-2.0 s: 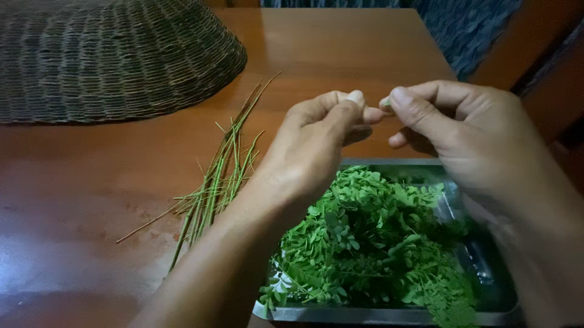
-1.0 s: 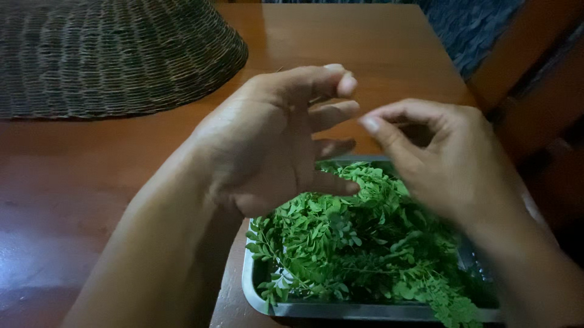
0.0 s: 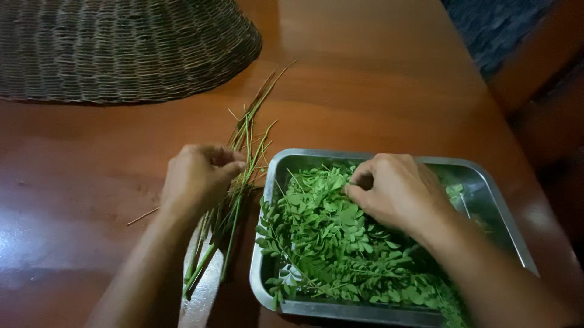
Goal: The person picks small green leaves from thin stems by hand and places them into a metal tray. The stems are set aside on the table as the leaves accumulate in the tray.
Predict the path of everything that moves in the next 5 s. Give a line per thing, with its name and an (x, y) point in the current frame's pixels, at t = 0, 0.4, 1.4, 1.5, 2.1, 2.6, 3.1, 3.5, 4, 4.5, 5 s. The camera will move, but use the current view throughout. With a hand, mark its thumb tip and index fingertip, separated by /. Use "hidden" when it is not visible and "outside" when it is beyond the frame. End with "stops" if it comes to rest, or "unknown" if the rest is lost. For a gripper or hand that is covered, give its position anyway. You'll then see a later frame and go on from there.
small green leafy sprig: hidden (342, 153) (345, 119) (349, 119) (368, 127) (385, 121) (384, 131) (377, 138) (384, 125) (393, 110) (402, 101)
left hand: (242, 163)/(238, 160) (246, 174)/(247, 167) (342, 114)/(347, 105) (346, 113)/(352, 103) (369, 133)/(369, 121) (381, 112)/(381, 115) (386, 106)/(387, 109) (382, 110)/(380, 111) (401, 111)/(378, 103) (420, 113)/(407, 103) (411, 106)/(399, 102)
right hand: (346, 190)/(353, 188) (352, 149)/(352, 152) (377, 142)/(382, 156) (378, 153)/(382, 151) (394, 112)/(387, 120) (405, 102)/(392, 114) (408, 101)/(396, 112) (436, 82)/(423, 102) (433, 87)/(409, 101) (438, 86)/(420, 103) (440, 96)/(420, 103)

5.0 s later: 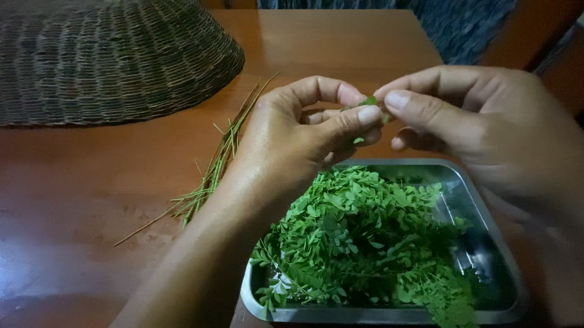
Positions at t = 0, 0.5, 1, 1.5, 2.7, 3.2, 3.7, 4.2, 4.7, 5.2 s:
small green leafy sprig: (367, 108) (363, 101) (372, 95) (366, 94) (377, 89) (371, 105) (371, 114) (350, 111) (329, 108) (308, 104)
left hand: (372, 111)/(363, 109) (366, 106)/(359, 108) (380, 108)/(372, 99) (366, 100)/(363, 91) (374, 95)/(366, 87) (375, 115)/(366, 109) (360, 124)/(353, 116) (343, 181)/(341, 172) (280, 145)/(283, 143) (310, 110)/(302, 104)
right hand: (401, 100)/(386, 107) (395, 111)/(384, 108) (397, 98)/(379, 107) (422, 74)/(399, 92) (405, 81)/(381, 99) (439, 59)/(415, 79) (422, 67)/(398, 90) (254, 113)/(264, 130) (248, 110)/(244, 109) (344, 110)/(334, 112)

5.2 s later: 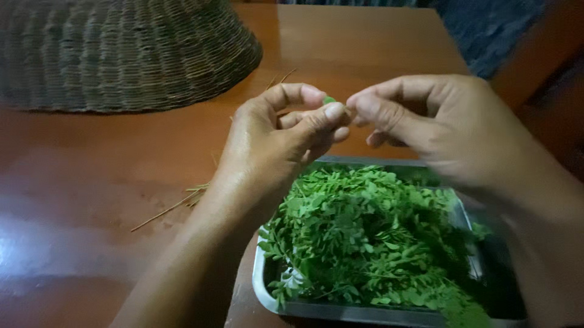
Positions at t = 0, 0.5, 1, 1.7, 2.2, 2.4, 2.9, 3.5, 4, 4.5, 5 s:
small green leafy sprig: (330, 102) (386, 117) (395, 124) (367, 166) (339, 187) (329, 178) (306, 157) (339, 135) (360, 131) (367, 133) (377, 146)
left hand: (332, 107)/(323, 102) (395, 125)/(388, 117) (407, 134)/(396, 122) (374, 173)/(370, 164) (340, 190)/(339, 191) (326, 188)/(328, 188) (309, 163)/(309, 161) (345, 143)/(337, 138) (351, 146)/(349, 137) (359, 133)/(358, 143) (376, 144)/(366, 156)
right hand: (366, 109)/(355, 111) (414, 120)/(398, 126) (436, 113)/(421, 123) (404, 136)/(402, 139) (284, 133)/(283, 132) (257, 145)/(257, 144) (295, 116)/(296, 116) (358, 136)/(355, 142) (375, 121)/(365, 132) (391, 116)/(378, 129) (406, 114)/(392, 133)

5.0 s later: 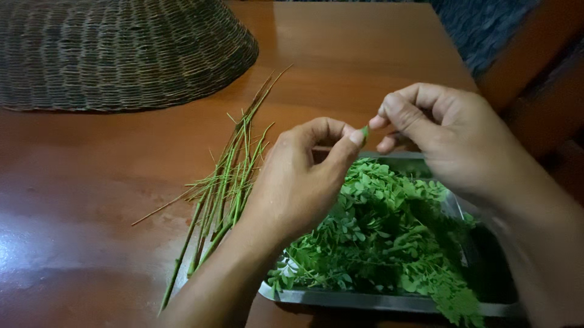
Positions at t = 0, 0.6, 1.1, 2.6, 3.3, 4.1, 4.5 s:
small green leafy sprig: hidden hidden hidden (372, 123) (352, 108) (311, 104) (313, 109)
left hand: (361, 131)/(354, 144) (294, 172)/(313, 157) (313, 167)/(314, 159) (373, 152)/(360, 132) (332, 113)/(335, 123) (295, 96)/(306, 105) (299, 104)/(309, 113)
right hand: (392, 103)/(379, 121) (366, 203)/(360, 181) (378, 206)/(367, 185) (395, 117)/(383, 120) (355, 118)/(341, 122) (370, 113)/(364, 122) (363, 110)/(369, 139)

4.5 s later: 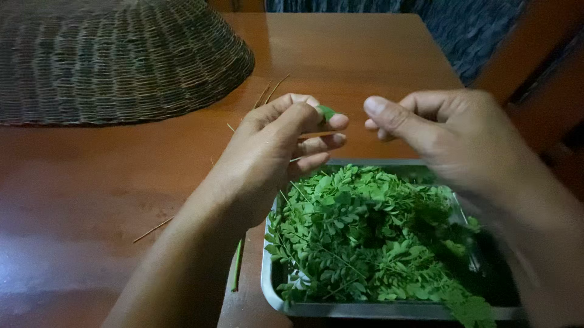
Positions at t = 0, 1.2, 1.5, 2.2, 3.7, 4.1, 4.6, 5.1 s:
small green leafy sprig: hidden hidden hidden hidden (365, 119) (367, 108) (373, 108) (377, 111)
left hand: (310, 107)/(320, 117) (341, 157)/(332, 162) (333, 108)/(351, 136) (298, 153)/(300, 163) (369, 114)/(369, 99) (370, 108)/(375, 107) (366, 106)/(370, 106) (365, 114)/(368, 113)
right hand: (374, 111)/(380, 141) (368, 106)/(363, 112) (348, 129)/(339, 124) (353, 126)/(353, 125) (381, 111)/(377, 125) (392, 106)/(380, 123) (404, 91)/(381, 114) (403, 99)/(393, 109)

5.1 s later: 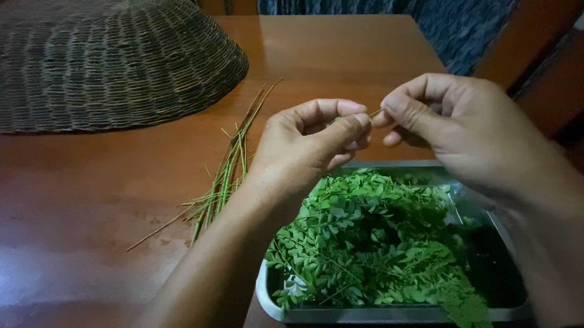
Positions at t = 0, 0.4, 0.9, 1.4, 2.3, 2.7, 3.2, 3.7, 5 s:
small green leafy sprig: (370, 115) (362, 123) (364, 113) (368, 114) hidden hidden hidden hidden hidden
left hand: (358, 118)/(361, 116) (345, 127)/(347, 126) (345, 120)/(346, 117) (352, 118)/(356, 115) (351, 119)/(350, 127) (247, 126)/(249, 131) (238, 166)/(233, 167) (235, 173)/(234, 167) (338, 142)/(338, 146)
right hand: (395, 103)/(387, 112) (419, 88)/(408, 98) (401, 123)/(395, 126) (388, 109)/(384, 110) (397, 106)/(390, 107) (378, 164)/(365, 165) (321, 188)/(324, 183) (321, 185)/(324, 177) (378, 138)/(380, 148)

